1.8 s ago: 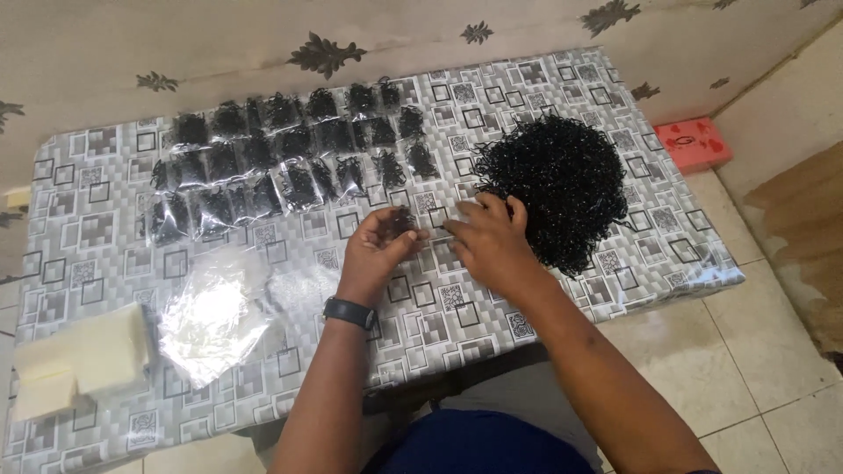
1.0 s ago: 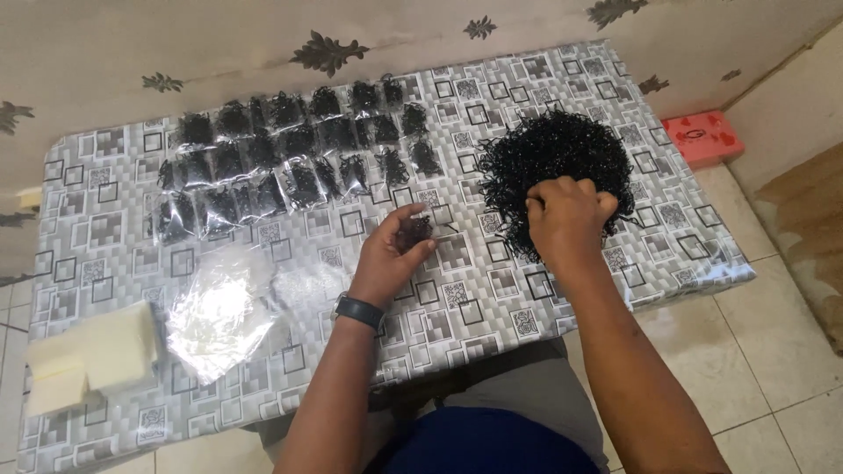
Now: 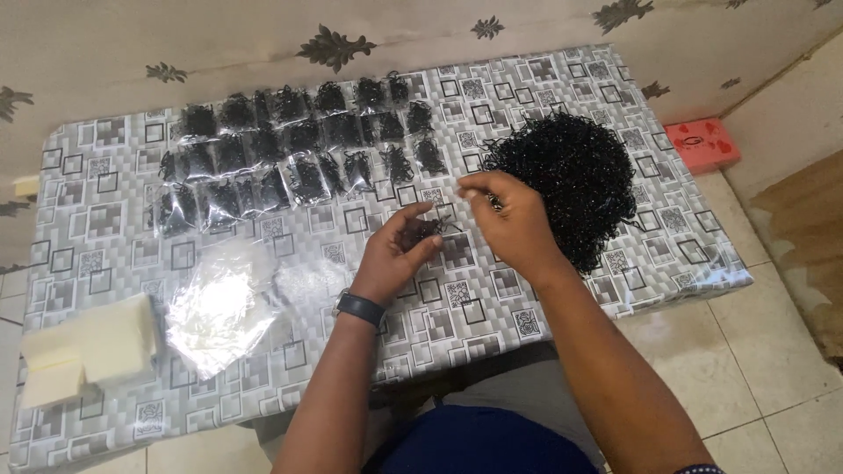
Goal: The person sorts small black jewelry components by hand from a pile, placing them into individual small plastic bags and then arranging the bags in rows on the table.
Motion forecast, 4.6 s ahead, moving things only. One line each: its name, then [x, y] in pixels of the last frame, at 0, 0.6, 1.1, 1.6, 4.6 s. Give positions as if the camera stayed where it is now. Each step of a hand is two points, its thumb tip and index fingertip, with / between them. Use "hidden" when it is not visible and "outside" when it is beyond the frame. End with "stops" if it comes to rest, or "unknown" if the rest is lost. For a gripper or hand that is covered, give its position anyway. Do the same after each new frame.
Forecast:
small clear plastic bag of black components: [421, 232] [422, 223] [433, 230] [438, 230] [396, 216]
left hand: [436, 239]/[431, 206] [426, 232]/[421, 213] [435, 241]/[433, 221] [438, 244]/[435, 219] [408, 222]/[406, 213]
right hand: [473, 198]/[457, 190] [528, 223]/[532, 208] [493, 204]/[494, 191] [449, 215]/[440, 216] unknown

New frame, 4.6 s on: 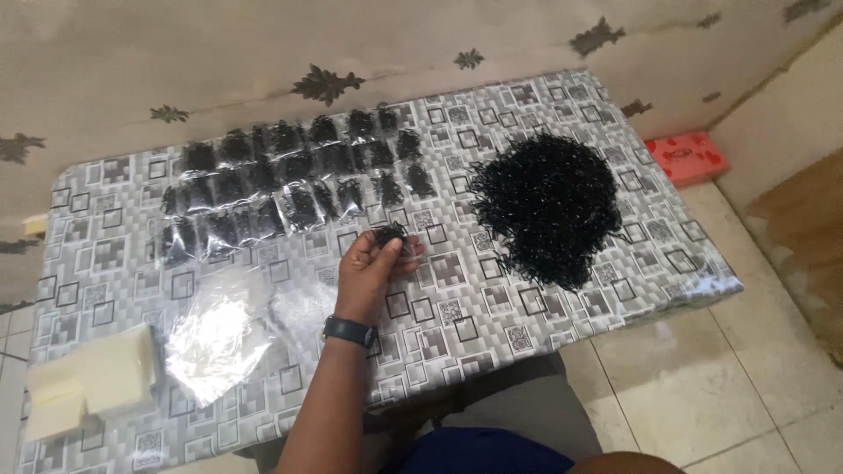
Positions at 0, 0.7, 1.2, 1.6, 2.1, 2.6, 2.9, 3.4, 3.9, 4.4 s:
small clear plastic bag of black components: [390, 237] [409, 244] [424, 256] [423, 254] [420, 248] [408, 240] [405, 236] [410, 243] [429, 252] [424, 248]
left hand: [401, 242]/[399, 234] [419, 254]/[414, 233] [438, 268]/[433, 245] [435, 268]/[431, 243] [433, 260]/[430, 238] [411, 243]/[416, 242] [410, 244]/[414, 242] [417, 251]/[412, 236] [433, 264]/[429, 243] [431, 261]/[428, 241]

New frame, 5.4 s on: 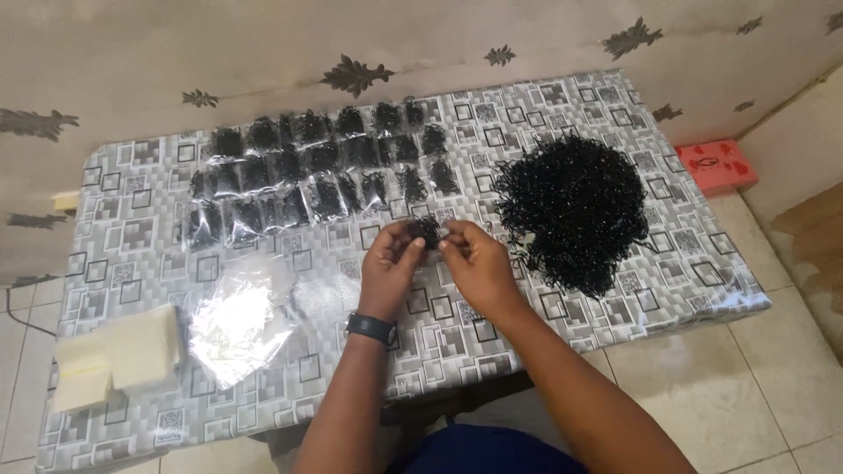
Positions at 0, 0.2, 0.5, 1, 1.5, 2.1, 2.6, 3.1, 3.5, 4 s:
small clear plastic bag of black components: [425, 232] [425, 203] [443, 125] [422, 114] [429, 114] [429, 114] [417, 110] stops
left hand: [421, 240]/[413, 221] [420, 237]/[397, 207] [419, 240]/[402, 208] [418, 239]/[408, 209] [419, 239]/[412, 213] [433, 244]/[431, 219] stops
right hand: [441, 250]/[444, 227] [448, 218]/[446, 209] [463, 140]/[460, 134] [444, 117]/[448, 110] [456, 270]/[461, 250] [443, 135]/[458, 134] [419, 117]/[442, 107] [444, 117]/[451, 103] [424, 115]/[448, 107] [424, 115]/[442, 105]

